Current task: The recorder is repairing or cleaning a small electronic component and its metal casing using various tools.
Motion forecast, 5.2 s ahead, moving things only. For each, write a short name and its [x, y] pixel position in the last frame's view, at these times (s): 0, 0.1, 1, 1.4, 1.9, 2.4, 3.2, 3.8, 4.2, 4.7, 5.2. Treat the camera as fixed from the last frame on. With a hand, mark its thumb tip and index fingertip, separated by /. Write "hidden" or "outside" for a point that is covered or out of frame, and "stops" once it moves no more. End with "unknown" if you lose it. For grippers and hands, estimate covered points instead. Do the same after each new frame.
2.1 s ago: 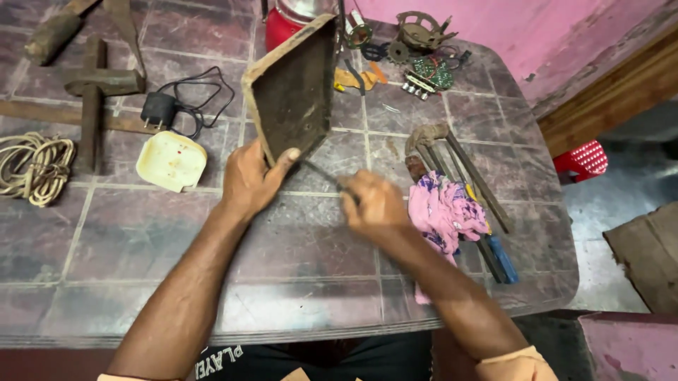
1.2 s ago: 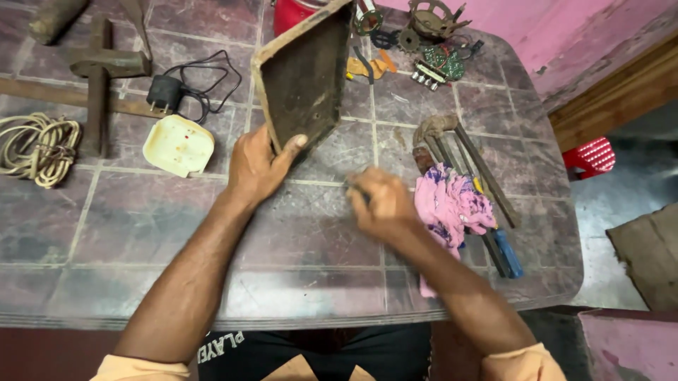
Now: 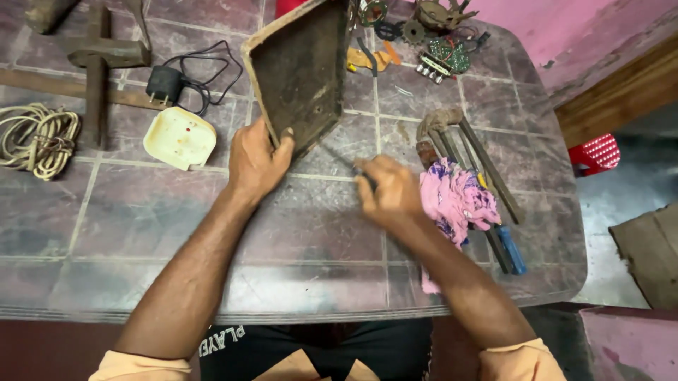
rusty rectangular metal casing: [299, 74] [302, 76] [302, 72] [304, 72] [305, 73] [303, 72] [302, 73] [302, 72] [302, 71] [315, 76] [322, 84]
black-handled knife: [354, 168] [352, 174] [352, 172] [339, 182] [347, 181] [340, 185] [339, 184] [339, 183] [346, 172] [350, 158] [361, 152]
left hand: [289, 131]/[281, 125] [289, 132]/[282, 125] [289, 132]/[280, 128] [290, 132]/[282, 127] [291, 134]/[285, 124] [288, 132]/[277, 129] [290, 133]/[282, 131] [288, 133]/[280, 127] [289, 134]/[281, 131] [304, 142]/[295, 137] [301, 144]/[295, 137]
right hand: [356, 186]/[347, 174] [359, 181]/[355, 164] [351, 185]/[345, 170] [346, 192]/[338, 177] [351, 193]/[343, 177] [354, 190]/[348, 175] [346, 196]/[341, 180] [348, 194]/[342, 178] [367, 191]/[353, 164] [335, 162]/[340, 150] [336, 159]/[337, 157]

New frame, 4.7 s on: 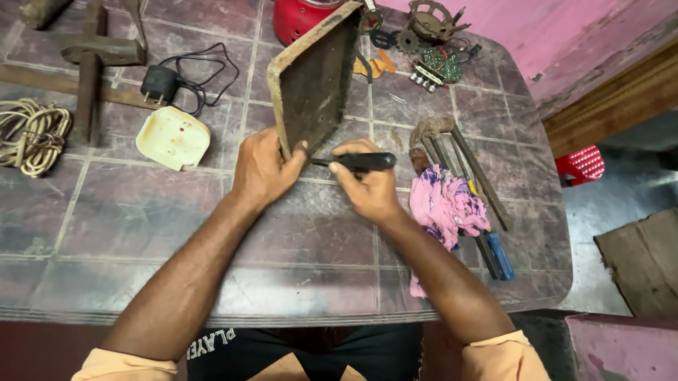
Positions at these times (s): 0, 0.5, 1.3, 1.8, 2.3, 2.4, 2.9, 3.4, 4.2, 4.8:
black-handled knife: [347, 161] [358, 156] [355, 158] [351, 159] [352, 159] [356, 152] [359, 148] [343, 159] [340, 164] [365, 140]
right hand: [333, 165]/[338, 154] [333, 162]/[335, 160] [322, 162]/[321, 158] [321, 166]/[321, 160] [325, 162]/[326, 157] [326, 165]/[324, 160] [326, 162]/[326, 157] [313, 173]/[312, 167] [311, 173]/[311, 167] [337, 154]/[336, 149]

